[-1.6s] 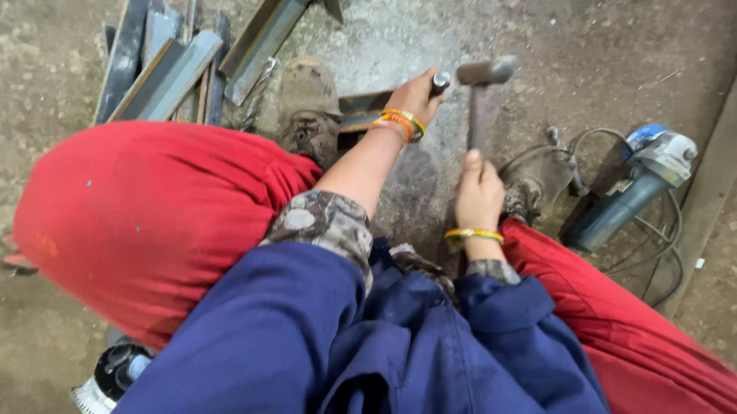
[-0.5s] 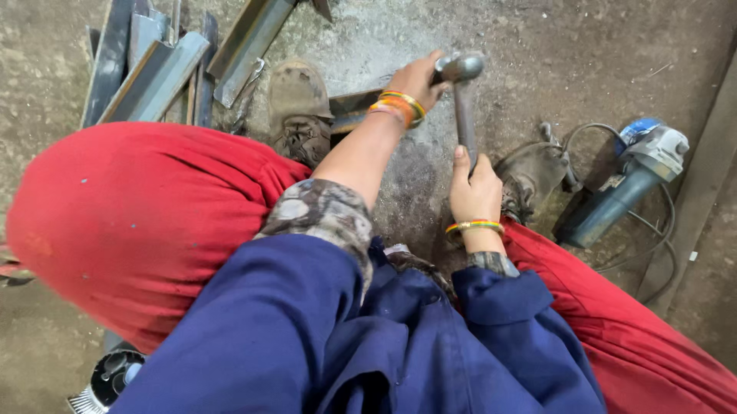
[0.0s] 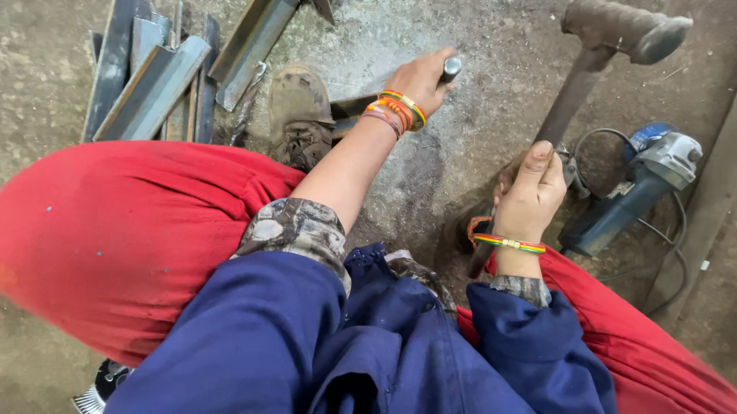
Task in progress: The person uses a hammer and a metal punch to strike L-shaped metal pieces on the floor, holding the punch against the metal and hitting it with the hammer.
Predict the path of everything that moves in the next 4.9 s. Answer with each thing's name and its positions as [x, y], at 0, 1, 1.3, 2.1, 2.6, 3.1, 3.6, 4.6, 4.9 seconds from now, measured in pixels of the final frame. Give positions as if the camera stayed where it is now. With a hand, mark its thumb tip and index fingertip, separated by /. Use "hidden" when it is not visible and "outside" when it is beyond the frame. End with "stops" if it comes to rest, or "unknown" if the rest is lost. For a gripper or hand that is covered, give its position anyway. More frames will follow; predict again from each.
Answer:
steel hammer: [564, 109] [487, 113] [554, 102] [473, 113] [470, 158] [471, 151] stops
metal punch: [448, 71] [440, 72] [440, 65] [437, 79] [364, 60] [339, 78] [357, 92] [345, 73] [349, 78]
dark L-shaped metal piece: [359, 113] [359, 113] [359, 113] [359, 113] [359, 113] [393, 80] [399, 100] [394, 118] [387, 110]
left hand: [451, 83]/[449, 62] [441, 83]/[441, 62] [441, 82]/[442, 54] [433, 83]/[438, 65] [363, 49]/[353, 46] [335, 68]/[325, 72] [344, 79]/[341, 88] [336, 63]/[328, 65] [344, 69]/[336, 69]
right hand: [545, 145]/[522, 169] [471, 142]/[475, 158] [518, 151]/[507, 162] [469, 141]/[466, 165] [457, 175]/[472, 176] [400, 118]/[402, 95] [394, 117]/[392, 101] [405, 130]/[402, 107] [402, 144]/[408, 105]

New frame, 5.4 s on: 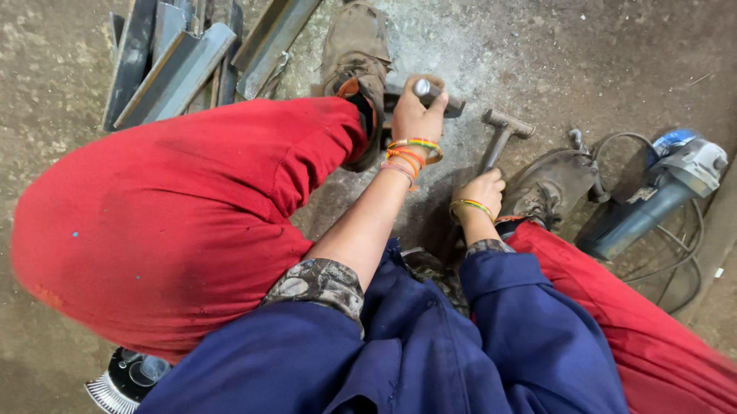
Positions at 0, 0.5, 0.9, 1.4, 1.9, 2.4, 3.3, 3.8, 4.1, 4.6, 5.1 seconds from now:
steel hammer: [489, 161] [481, 166] [472, 173] [576, 177] [576, 199] [583, 186] [564, 140] [620, 165] [559, 154] [596, 162] [592, 157]
metal punch: [425, 91] [430, 90] [444, 91] [450, 89] [441, 78] [456, 90] [480, 91] [474, 98] [469, 88] [470, 84] [483, 87]
left hand: [445, 94]/[435, 85] [448, 99]/[441, 84] [461, 100]/[455, 87] [457, 98]/[453, 81] [451, 82]/[445, 67] [466, 94]/[463, 80] [485, 105]/[481, 78] [479, 112]/[480, 85] [478, 100]/[476, 82] [478, 98]/[475, 74] [481, 102]/[487, 75]
right hand: [464, 179]/[492, 179] [474, 164]/[473, 168] [468, 157]/[464, 167] [547, 193]/[566, 181] [570, 202]/[567, 201] [576, 196]/[570, 193] [547, 185]/[546, 184] [590, 205]/[573, 206] [553, 183]/[538, 192] [587, 182]/[566, 194] [568, 193]/[555, 197]

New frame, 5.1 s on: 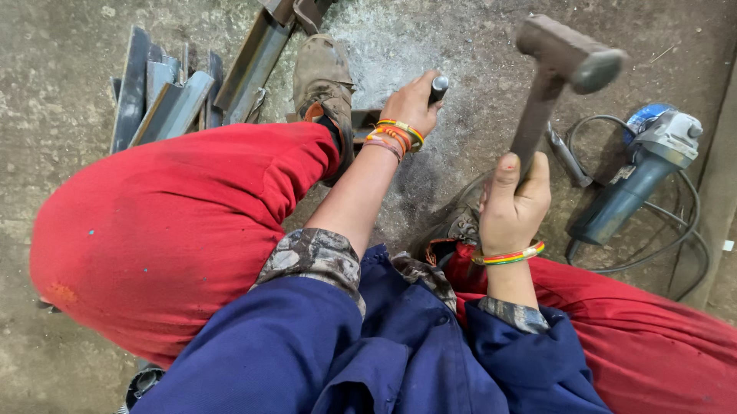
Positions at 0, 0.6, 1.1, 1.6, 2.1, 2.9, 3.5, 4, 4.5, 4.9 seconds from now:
steel hammer: [531, 129] [525, 129] [461, 132] [534, 125] [526, 125] [500, 125] [548, 125] [505, 124] [488, 136] [428, 144]
metal punch: [436, 90] [435, 89] [431, 97] [430, 88] [430, 85] [432, 97] [430, 96] [415, 95] [408, 98] [409, 104]
left hand: [438, 104]/[438, 79] [438, 103]/[436, 78] [433, 107]/[434, 90] [434, 102]/[431, 80] [433, 99]/[430, 75] [430, 110]/[433, 82] [428, 111]/[429, 83] [421, 107]/[415, 82] stops
right hand: [509, 159]/[504, 168] [507, 154]/[500, 170] [459, 146]/[470, 160] [519, 146]/[508, 161] [508, 150]/[500, 166] [487, 158]/[489, 171] [506, 171]/[499, 164] [496, 141]/[485, 164] [477, 152]/[467, 168] [428, 164]/[440, 179]

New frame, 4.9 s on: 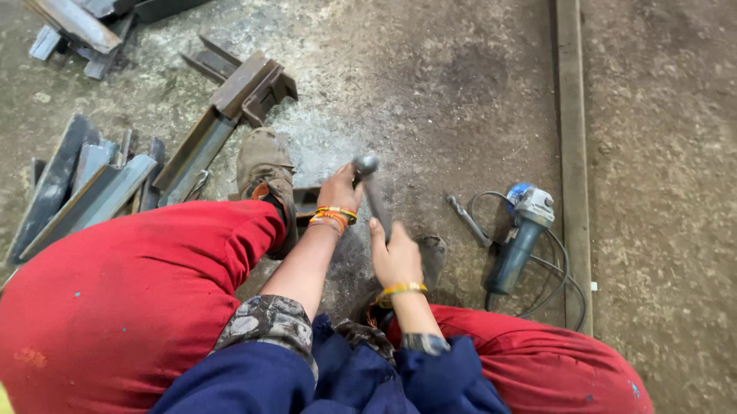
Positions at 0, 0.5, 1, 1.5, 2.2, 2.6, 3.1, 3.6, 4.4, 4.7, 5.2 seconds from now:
steel hammer: [375, 207] [384, 202] [438, 194] [384, 198] [418, 197] [441, 190] [387, 196] [386, 194] [432, 187] stops
metal punch: [356, 176] [359, 176] [361, 172] [364, 168] [364, 181] [364, 163] [367, 170] [365, 170] [354, 161] stops
left hand: [366, 181]/[358, 163] [365, 182]/[355, 165] [371, 178]/[361, 164] [374, 174]/[361, 155] [370, 188]/[362, 173] [374, 169]/[361, 155] [379, 175]/[370, 155] [374, 175]/[362, 156] [369, 163]/[356, 148] stops
right hand: [377, 223]/[387, 235] [387, 214]/[394, 226] [434, 215]/[422, 233] [383, 211]/[394, 230] [416, 218]/[413, 237] [439, 210]/[427, 230] [388, 210]/[399, 225] [387, 206]/[393, 222] [430, 204]/[418, 226] stops

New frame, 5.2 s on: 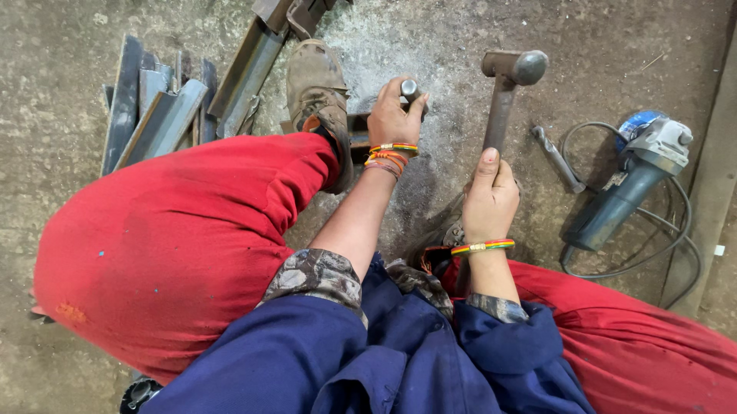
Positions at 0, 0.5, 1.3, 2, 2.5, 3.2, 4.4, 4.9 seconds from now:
steel hammer: [496, 129] [490, 128] [512, 127] [501, 128] [494, 128] [448, 150] [446, 153] [468, 146]
metal punch: [408, 93] [418, 100] [397, 99] [406, 99] [416, 111] [420, 122] [406, 120] [401, 119]
left hand: [425, 94]/[409, 81] [432, 101]/[418, 84] [415, 100]/[400, 87] [423, 105]/[411, 89] [429, 116]/[414, 99] [426, 132]/[417, 114] [418, 127]/[402, 108] [414, 125]/[398, 111]
right hand: [492, 152]/[476, 177] [485, 149]/[473, 175] [509, 151]/[487, 178] [497, 152]/[479, 178] [488, 159]/[472, 183] [443, 174]/[449, 185] [446, 177]/[444, 193] [465, 166]/[456, 188]

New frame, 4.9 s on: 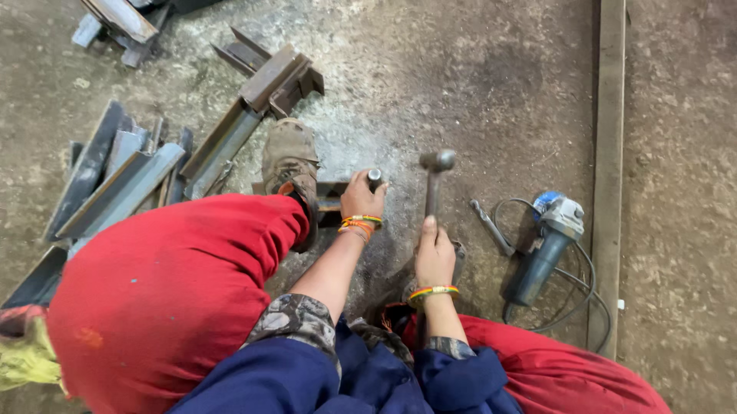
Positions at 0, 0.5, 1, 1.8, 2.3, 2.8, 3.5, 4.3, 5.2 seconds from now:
steel hammer: [432, 205] [429, 213] [422, 209] [416, 214] [413, 215] [427, 206] [446, 203] [461, 195] [432, 209]
metal punch: [374, 179] [381, 183] [382, 181] [383, 182] [380, 186] [372, 179] [369, 169] [372, 170] [390, 175]
left hand: [385, 185]/[372, 173] [390, 189]/[379, 175] [389, 188]/[378, 173] [391, 187]/[381, 175] [387, 191]/[372, 178] [386, 181]/[372, 171] [387, 171]/[367, 159] [387, 169]/[374, 162] [397, 177]/[389, 165]
right hand: [430, 222]/[422, 241] [423, 235]/[419, 247] [417, 231]/[418, 237] [408, 236]/[412, 245] [409, 233]/[415, 245] [429, 224]/[418, 246] [445, 220]/[433, 241] [460, 210]/[444, 230] [422, 228]/[419, 242]

